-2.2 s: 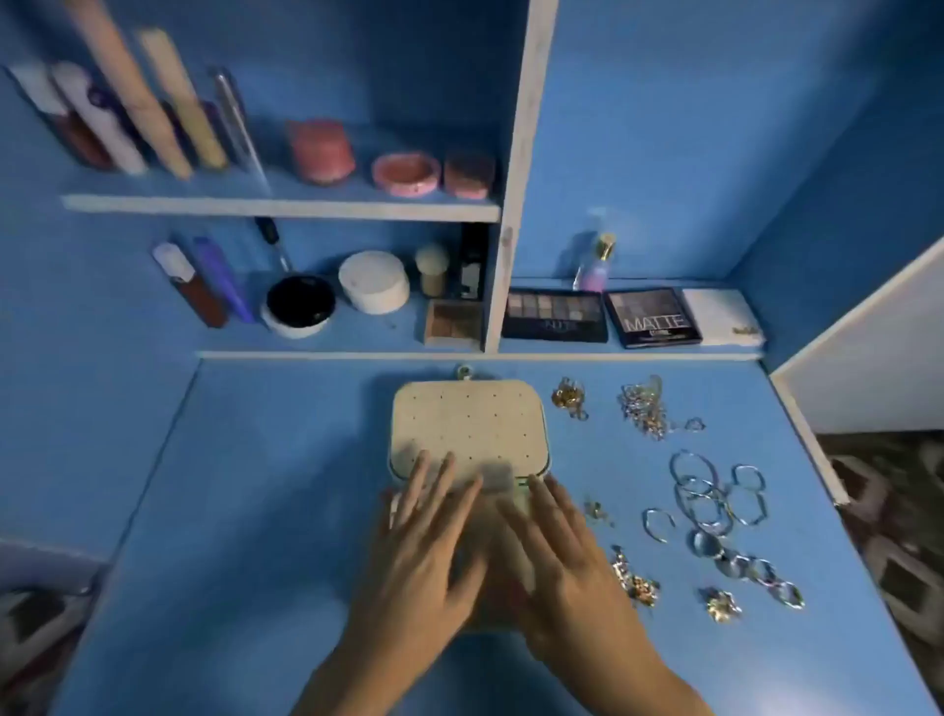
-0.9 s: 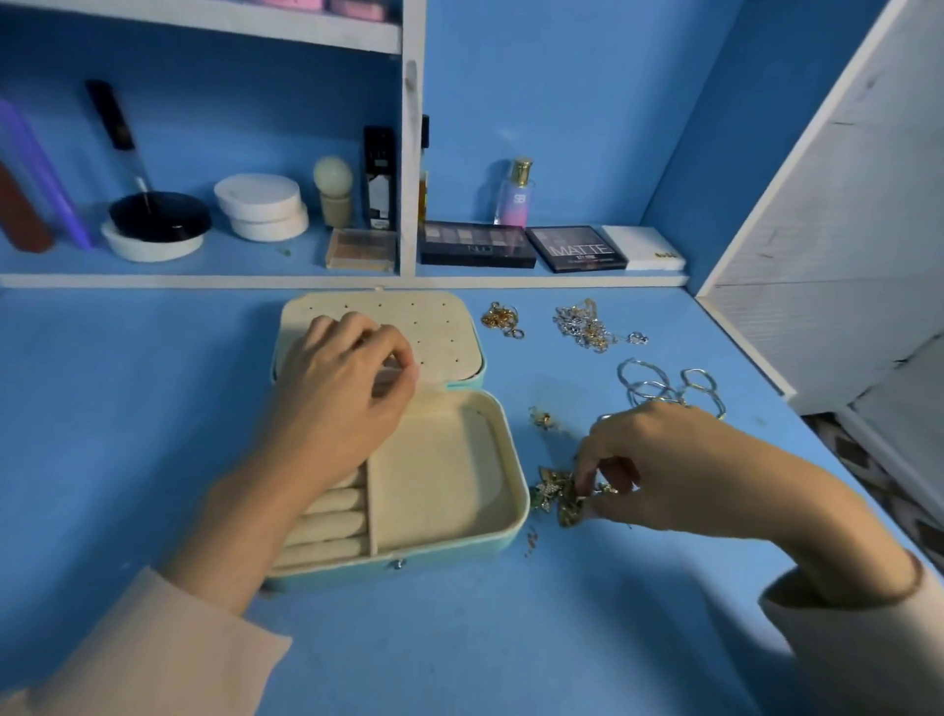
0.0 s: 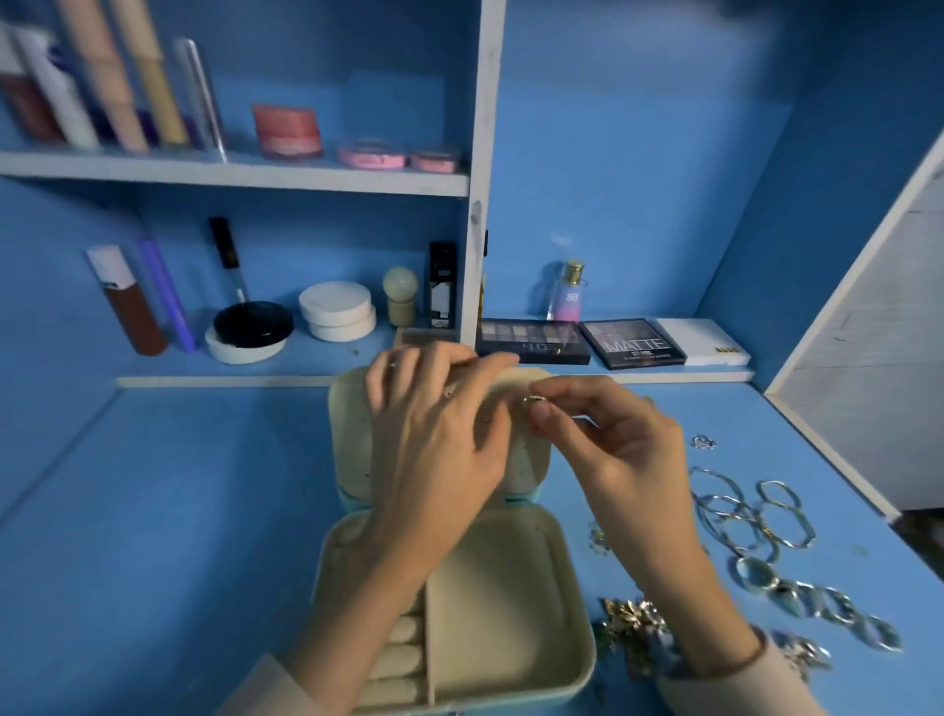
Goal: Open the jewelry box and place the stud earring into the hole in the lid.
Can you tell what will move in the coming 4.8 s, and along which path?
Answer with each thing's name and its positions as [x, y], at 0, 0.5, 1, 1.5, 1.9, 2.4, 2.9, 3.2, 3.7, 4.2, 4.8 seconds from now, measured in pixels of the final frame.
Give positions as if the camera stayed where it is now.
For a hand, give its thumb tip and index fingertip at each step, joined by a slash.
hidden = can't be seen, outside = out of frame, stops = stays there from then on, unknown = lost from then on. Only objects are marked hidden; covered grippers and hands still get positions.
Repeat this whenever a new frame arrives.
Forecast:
green gem gold stud earring: [531, 399] [532, 420] [542, 415] [534, 413] stops
left hand: [498, 393]/[504, 356] [500, 405]/[505, 360] [531, 399]/[505, 368] stops
right hand: [531, 411]/[528, 397] [537, 427]/[533, 420] [539, 426]/[548, 437] [549, 424]/[562, 385] [623, 491]/[611, 488] [632, 556]/[631, 550] [624, 516]/[620, 518] [633, 520]/[630, 519] [621, 554]/[628, 543] [633, 548]/[632, 548] [636, 533]/[628, 532]

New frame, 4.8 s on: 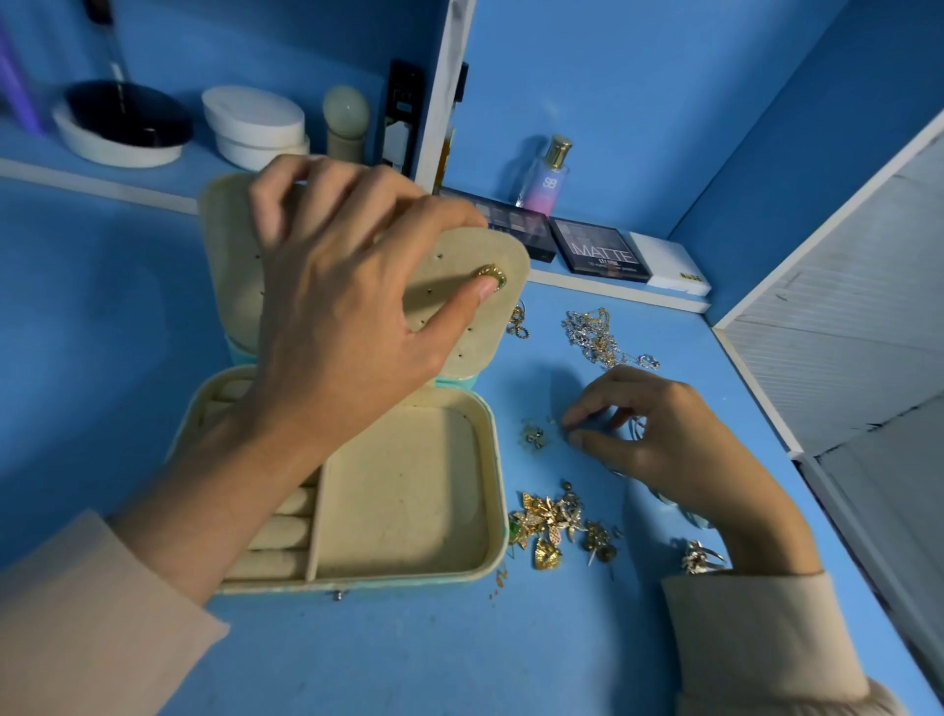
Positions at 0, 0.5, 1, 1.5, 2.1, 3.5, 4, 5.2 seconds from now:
cream perforated earring panel of jewelry box: [363, 283] [368, 298] [361, 346] [359, 347] [359, 348] [359, 347] [363, 319] [396, 304]
green gem gold stud earring: [490, 276] [499, 291] [479, 361] [467, 361] [466, 364] [464, 364] [455, 285] [455, 285]
left hand: [494, 253]/[463, 212] [500, 281]/[468, 254] [492, 328]/[444, 332] [490, 322]/[435, 330] [486, 321]/[437, 328] [482, 318]/[441, 319] [422, 279]/[449, 240] [366, 279]/[405, 209]
right hand: [568, 436]/[562, 431] [570, 322]/[570, 324] [510, 352]/[505, 352] [506, 350]/[497, 356] [503, 363]/[491, 367] [514, 353]/[497, 367] [536, 380]/[532, 366] [532, 448]/[541, 448]

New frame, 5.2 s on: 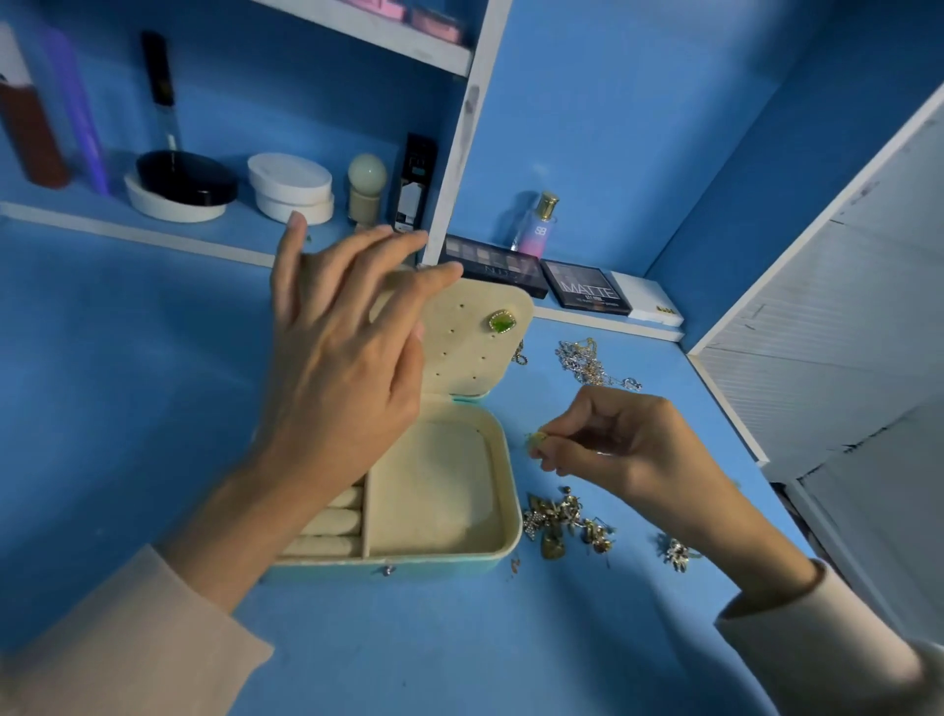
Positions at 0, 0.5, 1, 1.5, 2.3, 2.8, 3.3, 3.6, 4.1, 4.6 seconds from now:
cream perforated earring panel of jewelry box: [428, 337] [422, 338] [414, 336] stops
green gem gold stud earring: [535, 441] [492, 354] [471, 328] [468, 315] [463, 330] stops
left hand: [404, 317]/[436, 263] [395, 321]/[437, 262] [406, 318]/[440, 261] [406, 328]/[444, 261] [460, 319]/[438, 284] stops
right hand: [538, 453]/[547, 451] [476, 366]/[485, 340] [458, 329]/[474, 331] [457, 310]/[477, 310] [487, 338]/[470, 336] [572, 395]/[563, 400] [563, 453]/[549, 450] [561, 457]/[550, 455] [567, 459]/[557, 455] [574, 458]/[559, 448]

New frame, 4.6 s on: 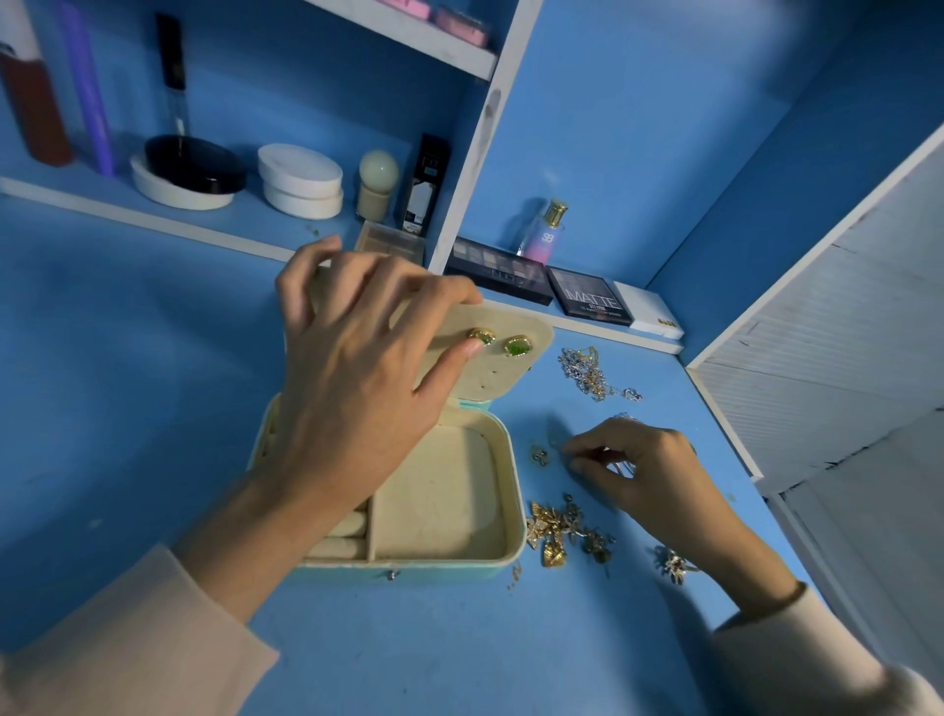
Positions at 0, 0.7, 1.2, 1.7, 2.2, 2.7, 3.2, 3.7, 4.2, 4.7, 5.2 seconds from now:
cream perforated earring panel of jewelry box: [422, 341] [421, 352] [421, 379] [421, 379] [419, 380] [420, 385] [421, 362] [423, 349] [433, 337] stops
green gem gold stud earring: [481, 337] [481, 346] [485, 394] [486, 395] [487, 397] [487, 401] [482, 372] [477, 328] stops
left hand: [477, 322]/[455, 286] [482, 334]/[452, 278] [482, 362]/[441, 356] [478, 356]/[438, 357] [477, 359]/[438, 357] [471, 362]/[440, 362] [477, 351]/[445, 331] [451, 317]/[453, 283] [421, 300]/[421, 269] stops
right hand: [576, 466]/[562, 456] [568, 357]/[563, 363] [493, 366]/[480, 373] [490, 369]/[477, 376] [491, 384]/[476, 380] [489, 390]/[473, 397] [516, 318]/[499, 309] [565, 455]/[555, 457] [569, 531]/[544, 528] [557, 558]/[541, 547] [567, 510]/[566, 509]

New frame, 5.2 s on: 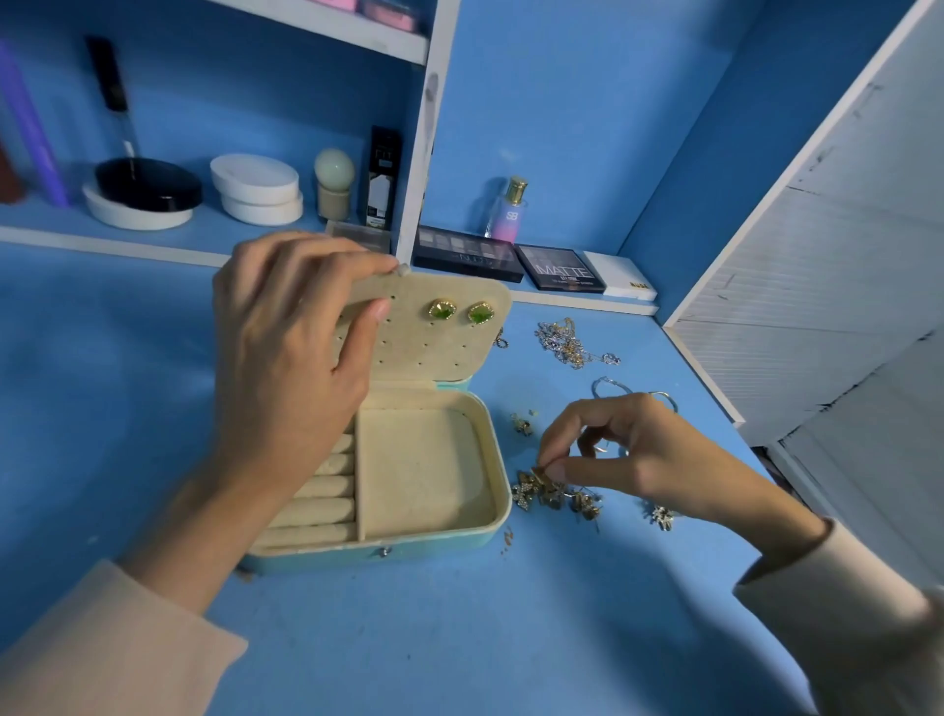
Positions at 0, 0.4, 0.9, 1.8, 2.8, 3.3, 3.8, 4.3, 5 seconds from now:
cream perforated earring panel of jewelry box: [395, 323] [393, 323] [383, 321] [379, 321] [377, 316] [383, 321] stops
small sparkly stud earring: [541, 472] [517, 416] [469, 383] [377, 318] [390, 291] [397, 299] stops
left hand: [377, 290]/[371, 256] [371, 291]/[375, 251] [357, 292]/[378, 242] [354, 296]/[373, 239] [379, 287]/[377, 245] stops
right hand: [549, 473]/[546, 472] [525, 423]/[514, 411] [398, 350]/[392, 351] [378, 324]/[362, 319] [396, 295]/[397, 307] [533, 366]/[526, 368] [549, 425]/[538, 425] [534, 429]/[529, 428] [557, 431]/[545, 428]

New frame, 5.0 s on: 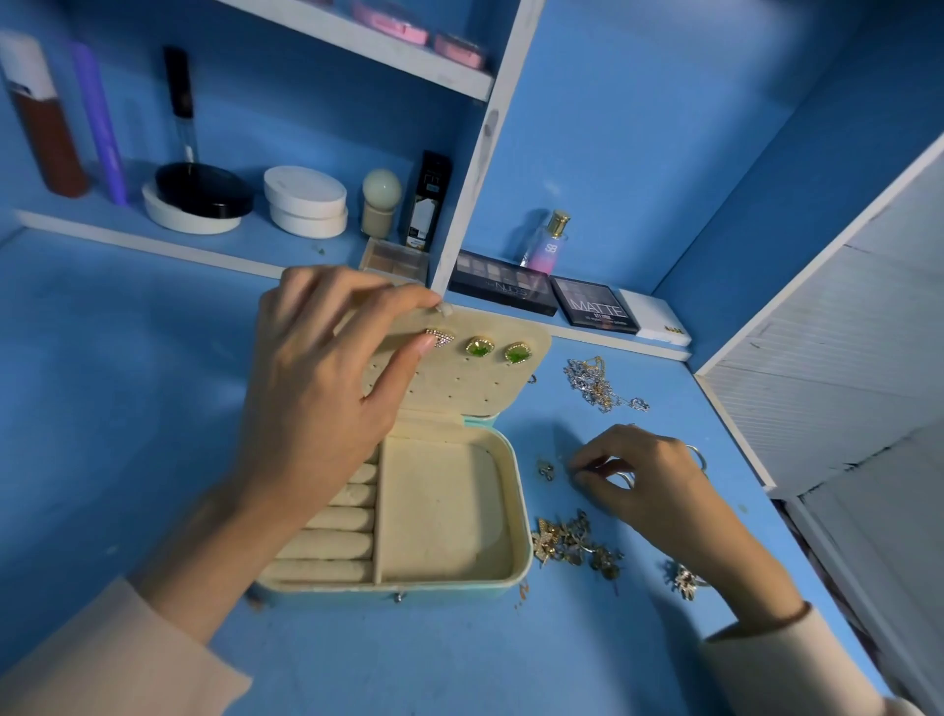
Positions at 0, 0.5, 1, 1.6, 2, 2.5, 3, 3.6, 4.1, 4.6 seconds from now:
cream perforated earring panel of jewelry box: [429, 359] [429, 359] [429, 359] [427, 389] [419, 417] [422, 420] [420, 423] [420, 424] [421, 415] [423, 362]
small sparkly stud earring: [438, 338] [439, 337] [438, 335] [444, 384] hidden hidden hidden hidden [441, 422] [445, 344]
left hand: [425, 323]/[420, 290] [425, 320]/[419, 292] [426, 324]/[418, 292] [433, 366]/[414, 346] [423, 397]/[399, 404] [422, 398]/[398, 404] [419, 399]/[398, 408] [420, 401]/[402, 405] [422, 392]/[403, 396] [431, 327]/[411, 300]
right hand: [580, 479]/[569, 475] [574, 480]/[566, 482] [588, 482]/[572, 476] [577, 376]/[572, 381] [450, 391]/[438, 393] [447, 399]/[435, 404] [432, 406]/[426, 415] [444, 411]/[425, 422] [439, 409]/[429, 415] [566, 347]/[544, 359]

